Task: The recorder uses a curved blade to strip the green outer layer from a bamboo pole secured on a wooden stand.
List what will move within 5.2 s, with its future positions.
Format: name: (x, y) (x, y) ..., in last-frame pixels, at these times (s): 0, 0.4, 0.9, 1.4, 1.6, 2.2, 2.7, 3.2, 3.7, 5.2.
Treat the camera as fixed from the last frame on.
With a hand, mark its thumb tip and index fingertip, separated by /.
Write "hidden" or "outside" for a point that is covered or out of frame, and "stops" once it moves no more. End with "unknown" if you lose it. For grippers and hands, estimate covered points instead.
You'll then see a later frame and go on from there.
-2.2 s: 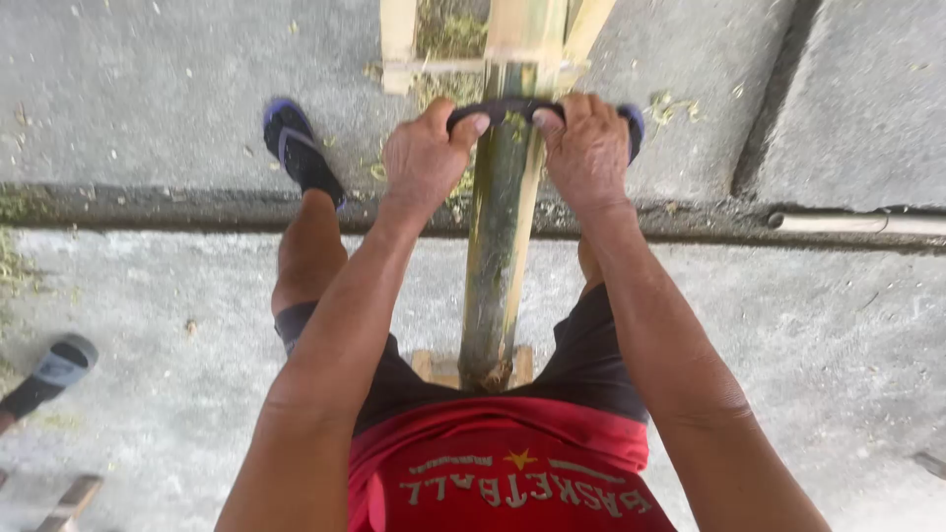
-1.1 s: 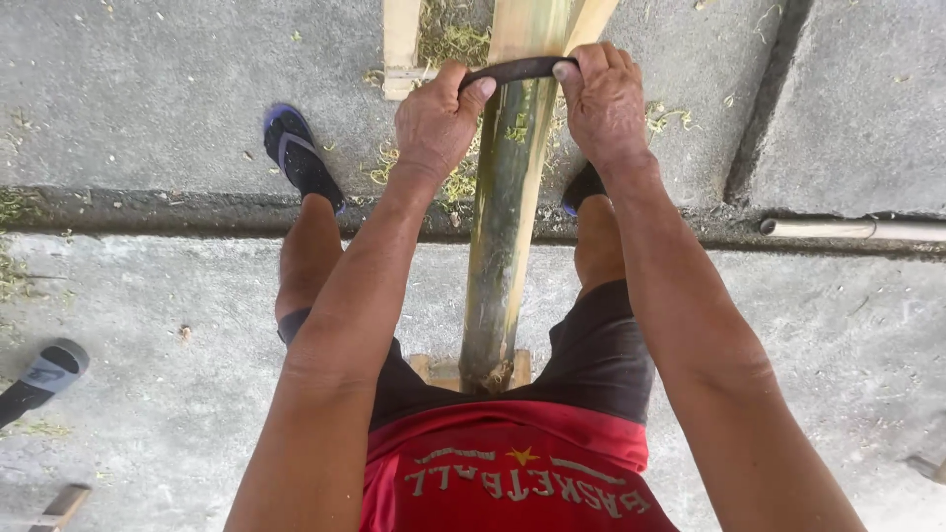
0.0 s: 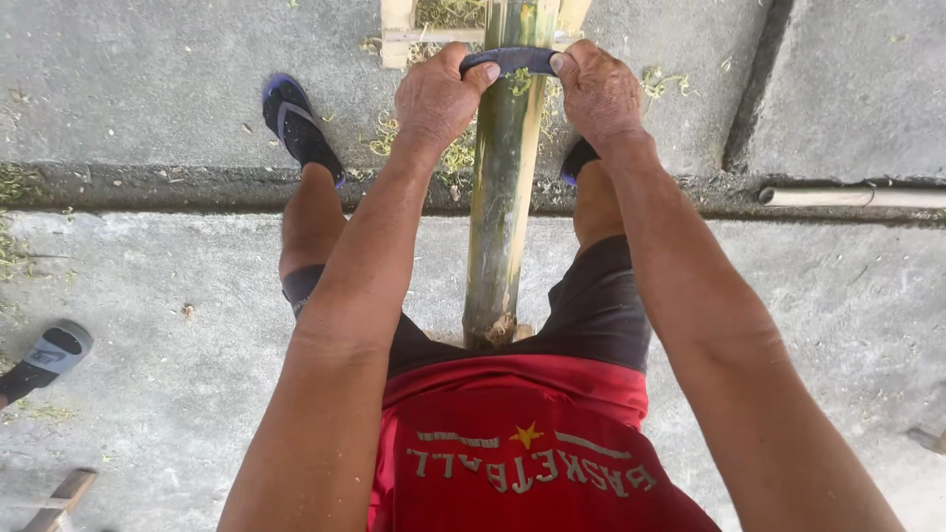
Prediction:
curved dark metal blade: (511, 58) (507, 62) (499, 46) (492, 51) (492, 67) (492, 117) (490, 52) (491, 80) (489, 68) (466, 235)
left hand: (495, 64)/(474, 73) (487, 75)/(470, 89) (466, 77)/(459, 94) (459, 81)/(448, 96) (458, 97)/(442, 114) (456, 140)/(442, 158) (456, 78)/(433, 97) (460, 104)/(441, 120) (454, 95)/(442, 118) (448, 250)/(429, 249)
right hand: (560, 54)/(573, 66) (554, 65)/(566, 79) (558, 30)/(566, 33) (562, 28)/(568, 33) (565, 50)/(564, 59) (567, 95)/(566, 105) (568, 65)/(569, 75) (561, 57)/(572, 64) (567, 54)/(562, 69) (525, 232)/(534, 229)

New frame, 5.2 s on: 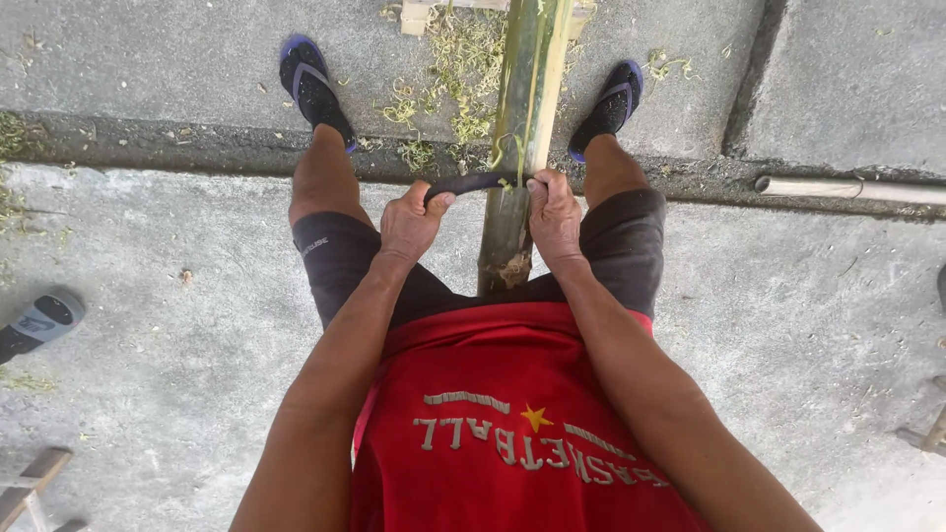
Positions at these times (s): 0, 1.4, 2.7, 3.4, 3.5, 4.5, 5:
curved dark metal blade: (473, 182) (501, 13) (504, 11) (503, 20) (499, 3) (509, 3) (498, 96)
left hand: (454, 196)/(434, 196) (470, 33)/(451, 54) (472, 28)/(455, 48) (472, 41)/(453, 66) (472, 26)/(451, 54) (482, 19)/(460, 40) (472, 116)/(442, 132)
right hand: (533, 179)/(542, 176) outside/(577, 5) outside outside/(578, 1) outside outside (569, 88)/(573, 85)

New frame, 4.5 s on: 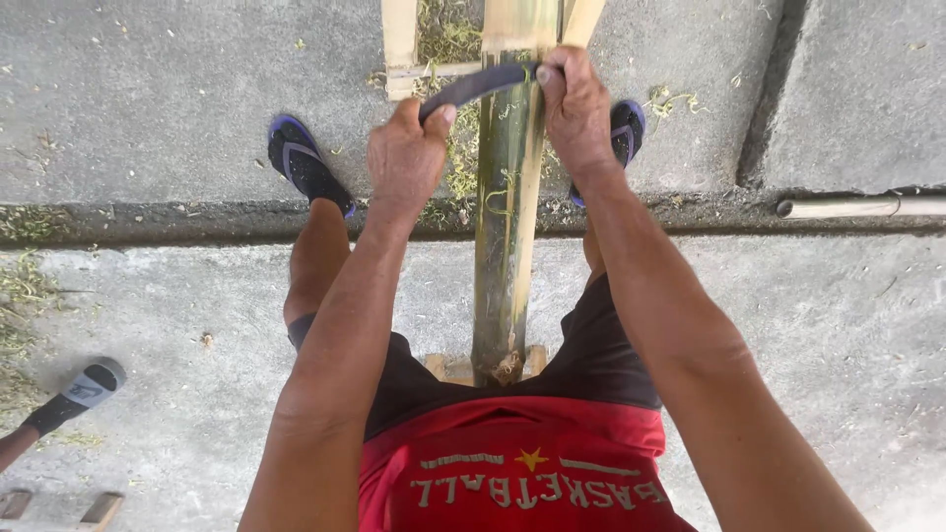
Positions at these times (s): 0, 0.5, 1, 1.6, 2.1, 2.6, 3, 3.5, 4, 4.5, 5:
curved dark metal blade: (476, 84) (473, 174) (485, 93) (481, 126) (477, 171) (480, 98) (471, 197) (482, 119) (472, 98) (467, 174) (469, 117)
left hand: (449, 105)/(431, 124) (448, 196)/(421, 211) (456, 117)/(433, 133) (448, 152)/(427, 173) (450, 190)/(424, 200) (448, 124)/(425, 140) (445, 206)/(419, 221) (452, 148)/(426, 163) (439, 122)/(415, 141) (444, 193)/(428, 202) (434, 133)/(423, 148)
right hand: (551, 63)/(550, 69) (544, 160)/(547, 157) (555, 74)/(559, 76) (556, 106)/(550, 110) (544, 161)/(545, 164) (549, 86)/(554, 85) (541, 184)/(545, 184) (545, 115)/(550, 114) (544, 94)/(539, 102) (536, 165)/(542, 169) (547, 96)/(543, 104)

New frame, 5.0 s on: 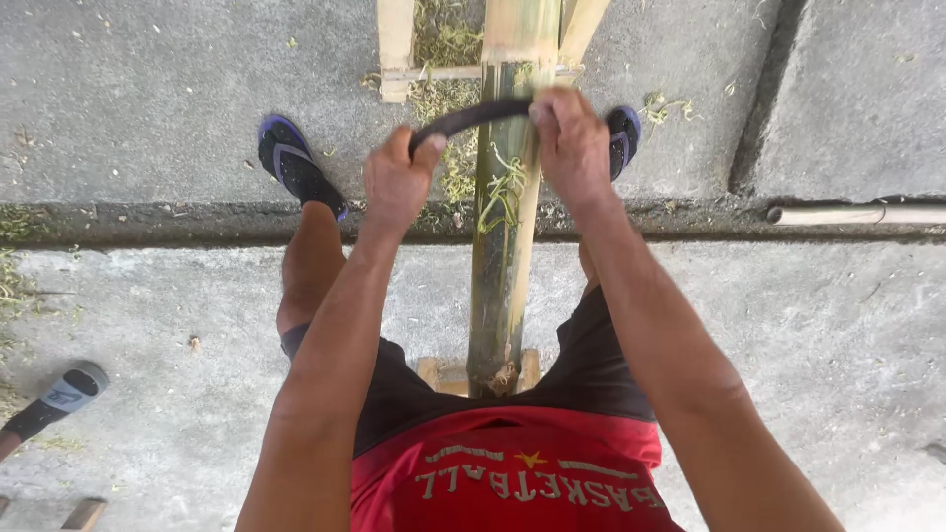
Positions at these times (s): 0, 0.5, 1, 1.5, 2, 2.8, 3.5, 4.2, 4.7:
curved dark metal blade: (470, 117) (470, 126) (466, 160) (458, 223) (463, 260) (401, 152) (413, 263) (348, 275) (363, 279)
left hand: (435, 133)/(423, 147) (441, 148)/(422, 164) (442, 176)/(425, 188) (441, 234)/(419, 239) (440, 273)/(422, 275) (379, 197)/(384, 214) (399, 296)/(381, 290) (352, 330)/(355, 339) (366, 334)/(366, 346)
right hand: (546, 97)/(542, 106) (534, 118)/(543, 114) (544, 153)/(539, 154) (527, 223)/(522, 222) (529, 267)/(526, 260) (497, 153)/(522, 117) (438, 275)/(422, 234) (511, 95)/(510, 101) (485, 207)/(478, 219)

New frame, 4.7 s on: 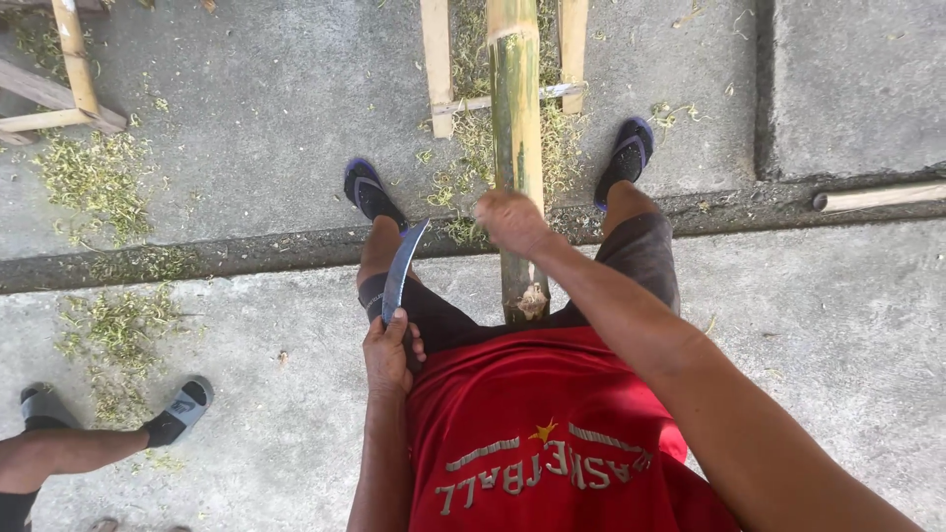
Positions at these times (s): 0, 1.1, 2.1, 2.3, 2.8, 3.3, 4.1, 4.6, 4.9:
curved dark metal blade: (401, 263) (508, 107) (503, 175) (504, 208) (502, 150) (503, 192) (499, 169) (498, 196) (498, 218)
left hand: (402, 308)/(402, 320) (484, 124)/(474, 138) (481, 188)/(471, 199) (482, 221)/(468, 232) (476, 163)/(463, 179) (479, 206)/(469, 220) (476, 186)/(465, 197) (477, 213)/(464, 222) (478, 234)/(467, 242)
right hand: (502, 212)/(497, 224) (548, 100)/(543, 100) (540, 172)/(546, 169) (542, 204)/(547, 200) (545, 144)/(545, 145) (544, 188)/(548, 186) (541, 163)/(546, 160) (538, 189)/(544, 187) (538, 212)/(545, 210)

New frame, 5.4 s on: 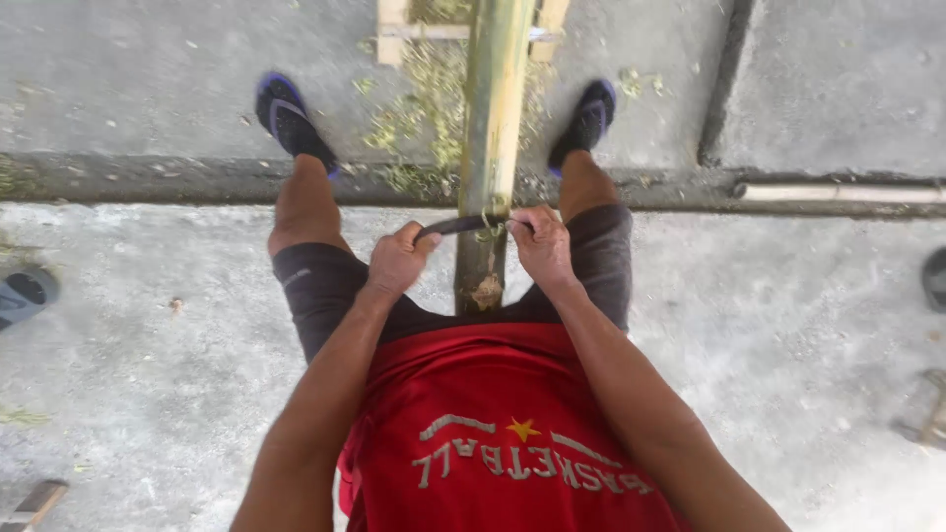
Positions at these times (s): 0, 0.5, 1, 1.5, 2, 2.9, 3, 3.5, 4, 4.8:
curved dark metal blade: (463, 223) (460, 143) (459, 149) (461, 214) (464, 151) (468, 127) (466, 151) (462, 215) (465, 147) (479, 188)
left hand: (437, 233)/(421, 238) (432, 160)/(425, 174) (435, 164)/(426, 178) (441, 228)/(424, 238) (441, 165)/(424, 187) (446, 150)/(427, 163) (445, 164)/(425, 178) (440, 226)/(421, 239) (442, 163)/(424, 171) (455, 212)/(435, 222)
right hand: (509, 219)/(516, 216) (514, 133)/(519, 137) (516, 138)/(520, 148) (508, 214)/(517, 217) (517, 140)/(521, 142) (522, 124)/(527, 124) (519, 140)/(528, 144) (515, 213)/(519, 213) (514, 142)/(521, 138) (528, 191)/(527, 192)

